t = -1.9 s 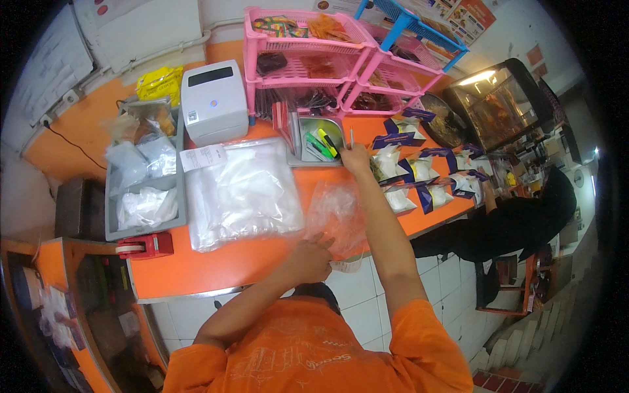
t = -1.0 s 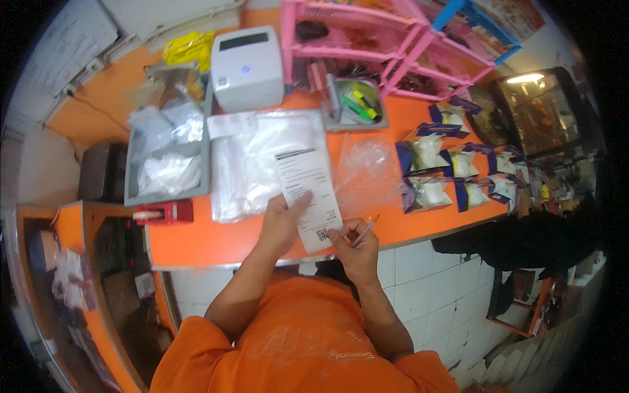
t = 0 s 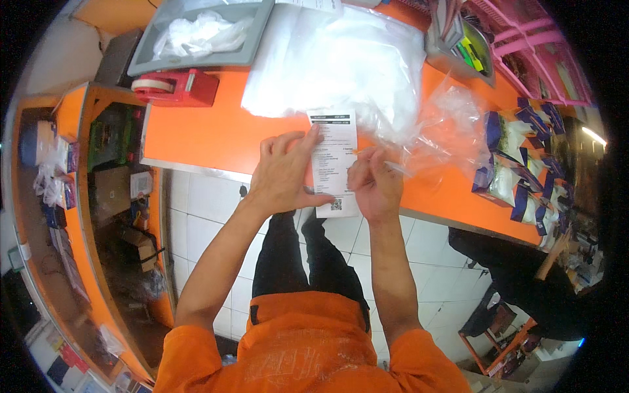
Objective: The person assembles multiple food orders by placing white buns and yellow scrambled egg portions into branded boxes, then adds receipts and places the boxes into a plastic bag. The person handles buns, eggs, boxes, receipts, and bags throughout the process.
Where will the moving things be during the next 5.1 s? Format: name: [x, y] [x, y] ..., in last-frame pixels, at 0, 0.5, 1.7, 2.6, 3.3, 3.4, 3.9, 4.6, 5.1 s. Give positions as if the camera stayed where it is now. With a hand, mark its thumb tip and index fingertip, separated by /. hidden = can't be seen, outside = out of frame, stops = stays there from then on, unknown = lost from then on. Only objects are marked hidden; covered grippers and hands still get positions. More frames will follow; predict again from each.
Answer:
pen with orange cap: [385, 163] [366, 157] [400, 178] [515, 205] [518, 204] [511, 188] [505, 242] [380, 162] [343, 155]
printed receipt with QR code: [334, 163] [321, 160] [336, 161] [337, 164] [337, 168] [340, 167] [339, 164] [323, 156] [334, 160]
left hand: [326, 199]/[312, 128] [329, 204]/[315, 126] [320, 199]/[311, 130] [305, 184]/[295, 119] [308, 190]/[295, 120] [310, 190]/[297, 119] [324, 197]/[317, 131] [332, 197]/[325, 130] [317, 191]/[315, 129]
right hand: [378, 151]/[358, 135] [335, 142]/[349, 159] [393, 153]/[394, 161] [500, 205]/[502, 193] [503, 201]/[506, 196] [499, 189]/[502, 188] [520, 217]/[509, 203] [363, 147]/[366, 161] [336, 151]/[343, 157]

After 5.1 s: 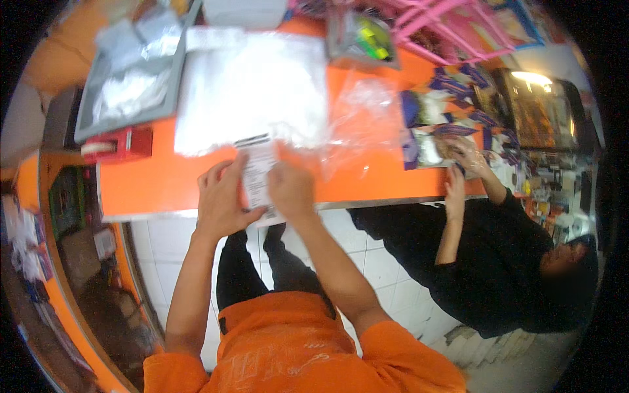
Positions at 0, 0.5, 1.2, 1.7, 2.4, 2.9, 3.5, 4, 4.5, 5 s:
pen with orange cap: [276, 172] [249, 175] [274, 188] [279, 147] [287, 93] stops
printed receipt with QR code: [259, 179] [233, 167] [269, 193] [246, 77] [247, 72] stops
purple Mang Katsu meal box: [430, 147] [430, 147] [430, 147] [430, 147] [408, 147] [411, 151] [406, 143] [406, 160] [404, 167] [391, 163]
left hand: [258, 209]/[242, 155] [239, 180]/[219, 164] [246, 205]/[244, 180] [231, 76]/[227, 64] [396, 136]/[391, 136] [361, 135]/[360, 103] [376, 127]/[375, 116] [382, 149]/[386, 131] [391, 180]/[389, 161] [365, 183]/[357, 175]
right hand: [266, 169]/[274, 173] [377, 146]/[382, 141] [286, 208]/[284, 198] [266, 93]/[269, 84] [431, 163]/[430, 157] [426, 161]/[435, 151] [433, 149]/[446, 142] [433, 166]/[438, 147] [417, 181]/[422, 169] [410, 183]/[415, 167]

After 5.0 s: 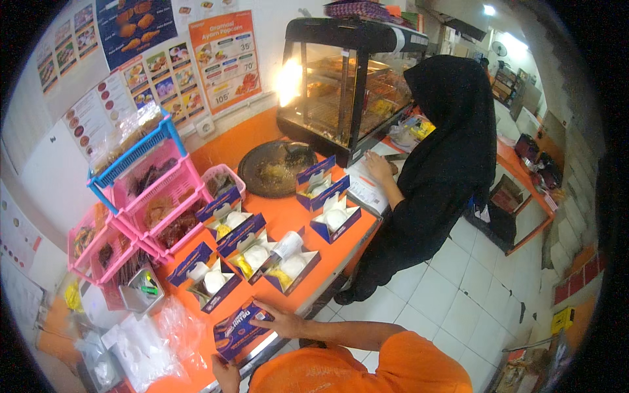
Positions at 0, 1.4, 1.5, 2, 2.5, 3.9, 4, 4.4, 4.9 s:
purple Mang Katsu meal box: [242, 329] [233, 332] [232, 332] [228, 329] [234, 330] [233, 328] [235, 327] [234, 328] [223, 325]
left hand: [232, 358]/[229, 354] [203, 344]/[212, 338] [204, 343]/[212, 336] [197, 340]/[204, 334] [219, 353]/[211, 342] [210, 323]/[228, 328] [206, 320]/[218, 319] [204, 328]/[208, 321] [214, 329]/[201, 316]
right hand: [272, 325]/[249, 322] [258, 340]/[244, 330] [257, 341]/[244, 330] [254, 342]/[240, 325] [253, 298]/[243, 267] [259, 324]/[258, 301] [267, 325]/[262, 299] [272, 335]/[256, 319] [249, 306]/[227, 293]

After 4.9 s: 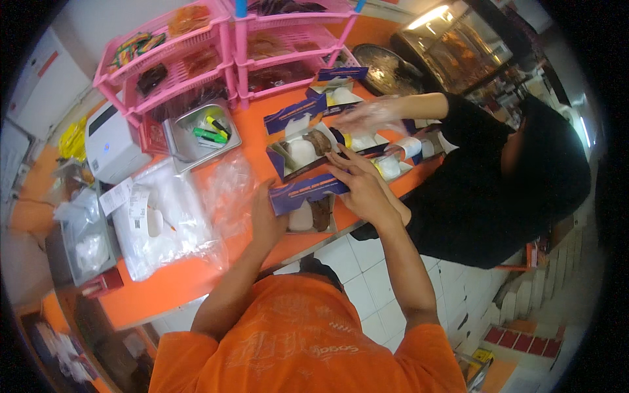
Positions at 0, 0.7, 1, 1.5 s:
purple Mang Katsu meal box: [307, 203] [306, 209] [291, 220] [293, 217]
left hand: [288, 205]/[275, 185] [289, 213]/[296, 200] [257, 223]/[252, 219] [293, 230]/[289, 207]
right hand: [348, 191]/[331, 167] [333, 225]/[326, 203] [315, 242]/[308, 233] [276, 166]/[282, 157]

